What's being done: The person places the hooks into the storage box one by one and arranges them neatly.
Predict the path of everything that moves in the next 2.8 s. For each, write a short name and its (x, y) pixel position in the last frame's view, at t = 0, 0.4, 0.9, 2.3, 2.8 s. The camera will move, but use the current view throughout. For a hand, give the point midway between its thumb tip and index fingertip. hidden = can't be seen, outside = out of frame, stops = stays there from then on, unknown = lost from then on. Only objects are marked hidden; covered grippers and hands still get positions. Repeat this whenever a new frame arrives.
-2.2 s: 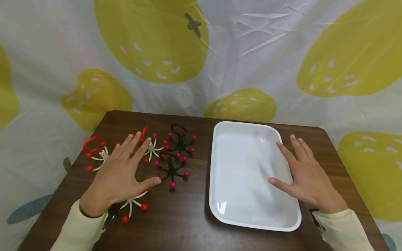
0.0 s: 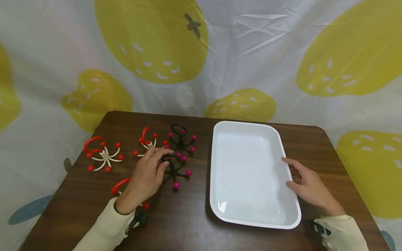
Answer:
black hook with pink balls: (174, 169) (174, 172) (175, 173) (202, 157) (224, 150)
left hand: (176, 155) (175, 156) (178, 158) (205, 138) (229, 131)

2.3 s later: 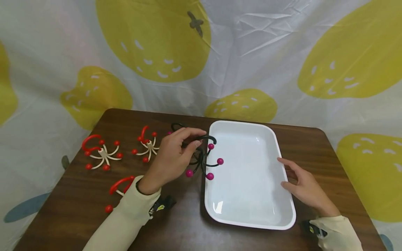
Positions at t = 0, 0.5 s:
black hook with pink balls: (203, 157) (224, 150)
left hand: (206, 137) (230, 131)

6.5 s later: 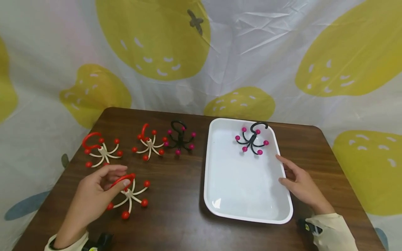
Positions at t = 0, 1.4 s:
cream and red hook: (129, 195) (145, 177)
left hand: (136, 170) (144, 159)

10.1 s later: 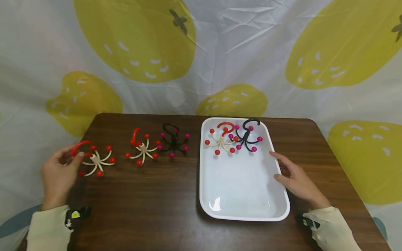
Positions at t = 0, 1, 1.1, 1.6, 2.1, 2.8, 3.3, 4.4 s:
cream and red hook: (95, 159) (91, 159) (92, 158) (98, 150) (108, 142) (123, 133) (143, 129) (195, 142)
left hand: (88, 148) (86, 142) (86, 141) (89, 133) (98, 126) (116, 117) (141, 112) (199, 124)

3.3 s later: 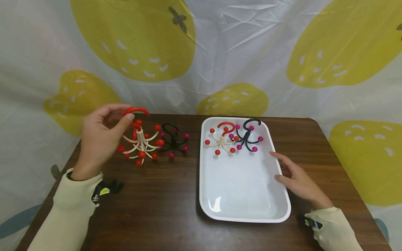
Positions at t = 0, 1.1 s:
cream and red hook: (140, 136) (195, 144)
left hand: (140, 112) (199, 124)

